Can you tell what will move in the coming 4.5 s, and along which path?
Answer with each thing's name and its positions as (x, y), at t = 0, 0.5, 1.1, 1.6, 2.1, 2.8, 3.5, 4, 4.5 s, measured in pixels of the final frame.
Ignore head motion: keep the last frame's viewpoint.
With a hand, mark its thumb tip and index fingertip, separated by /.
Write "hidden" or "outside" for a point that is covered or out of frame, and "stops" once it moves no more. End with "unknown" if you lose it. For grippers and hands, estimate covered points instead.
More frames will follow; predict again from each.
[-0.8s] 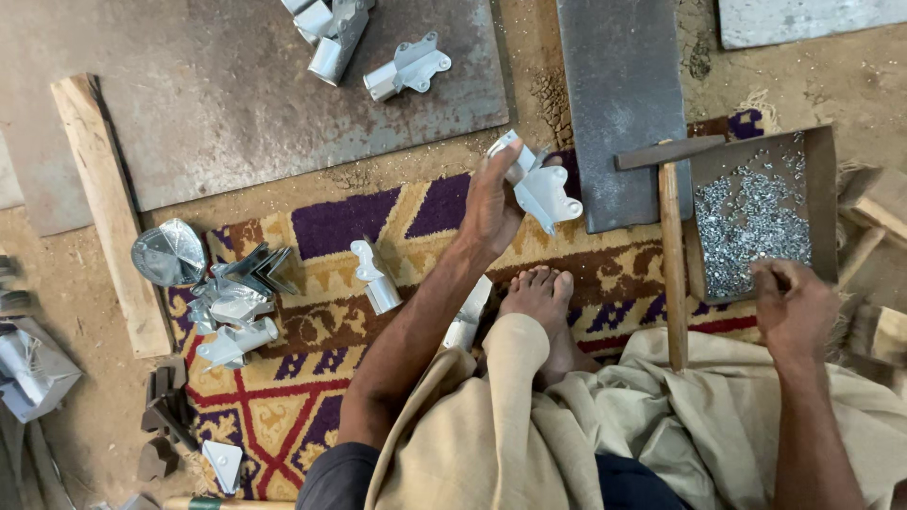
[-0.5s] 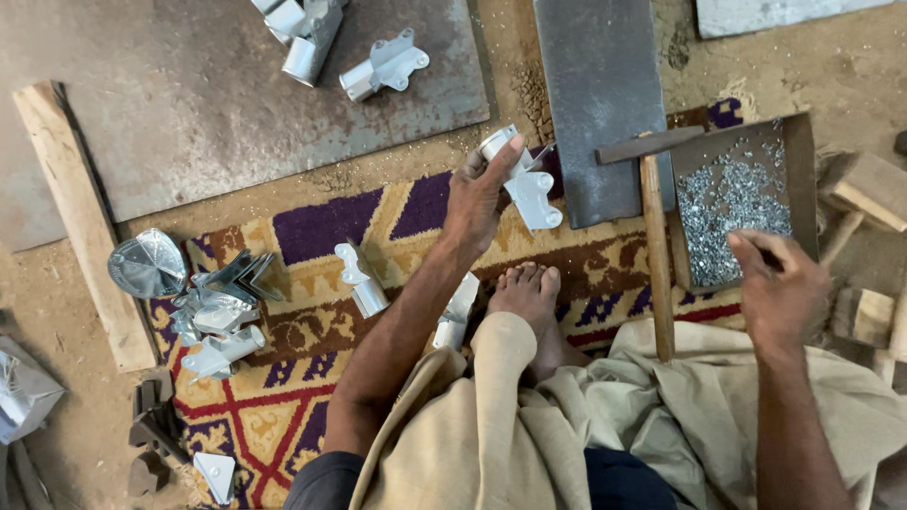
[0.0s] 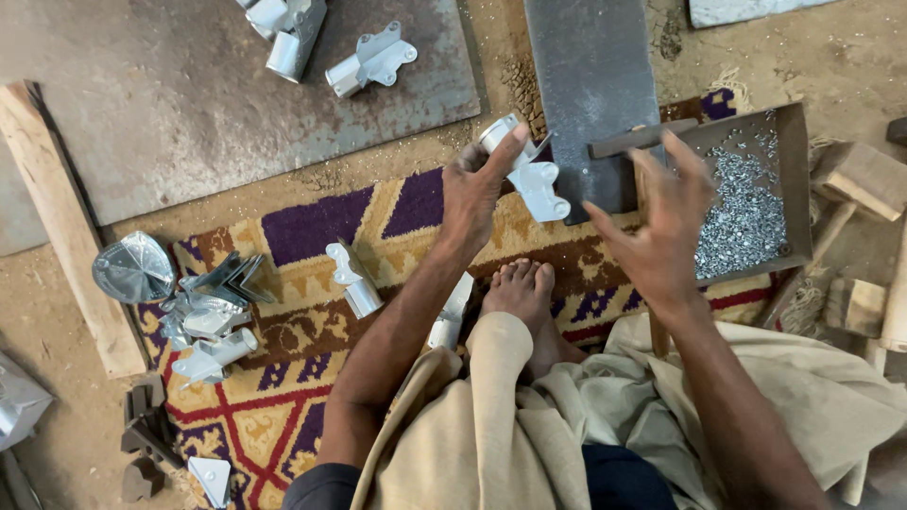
wooden-handled metal hammer: (648, 213) (688, 230) (638, 236) (780, 261) (631, 223) (637, 227) (637, 227) (645, 225) (661, 241)
silver metal bracket with tube: (526, 171) (561, 165) (564, 163) (565, 164) (519, 154) (493, 155) (500, 147) (534, 144) (548, 143)
left hand: (515, 142)/(509, 145) (555, 132)/(539, 147) (570, 134)/(540, 146) (571, 133)/(545, 149) (502, 124)/(502, 121) (480, 137)/(489, 133) (487, 136)/(495, 127) (524, 139)/(518, 122) (543, 140)/(529, 133)
right hand: (590, 212)/(636, 163) (676, 259)/(669, 281) (646, 270)/(646, 301) (740, 295)/(713, 292) (630, 243)/(614, 281) (721, 242)/(731, 249) (612, 183)/(655, 136) (621, 243)/(650, 233) (664, 274)/(653, 297)

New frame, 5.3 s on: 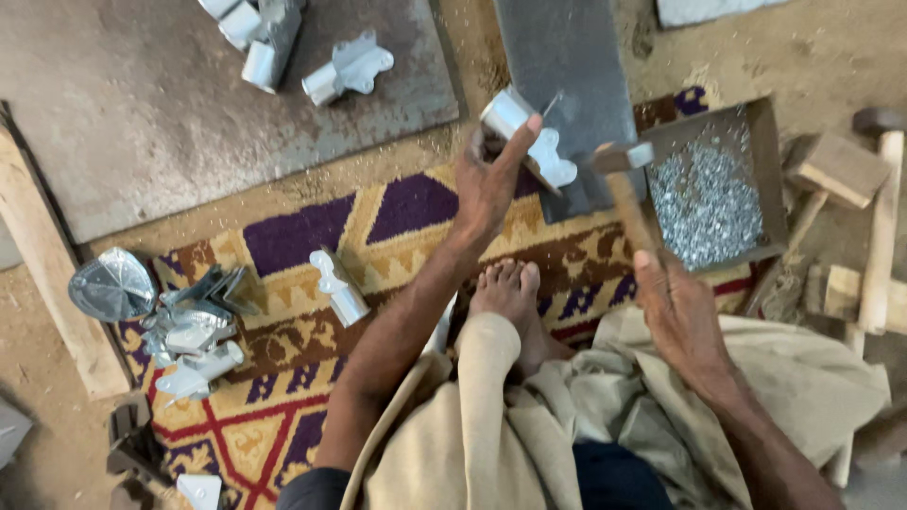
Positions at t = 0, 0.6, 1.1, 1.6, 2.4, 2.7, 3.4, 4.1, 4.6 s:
wooden-handled metal hammer: (638, 234) (634, 242) (635, 242) (626, 217) (625, 225) stops
silver metal bracket with tube: (531, 140) (530, 143) (531, 142) (421, 140) (365, 68) (340, 37) stops
silver metal bracket with tube: (444, 323) (444, 323) (444, 323) (444, 323) (444, 323) (444, 323) (421, 276) (426, 249) (430, 218)
left hand: (534, 132)/(516, 131) (535, 128)/(520, 130) (534, 132)/(518, 131) (403, 136)/(418, 131) (401, 105)/(391, 88) (455, 317)/(456, 268) (441, 302)/(405, 269) (442, 262)/(440, 227) (453, 230)/(412, 191)
right hand: (643, 262)/(639, 281) (622, 264)/(629, 273) (631, 261)/(632, 288) (623, 229)/(618, 259) (666, 225)/(661, 260) (691, 248)/(699, 250) (688, 250)/(697, 251) (679, 243)/(689, 245) (704, 245)/(701, 241)

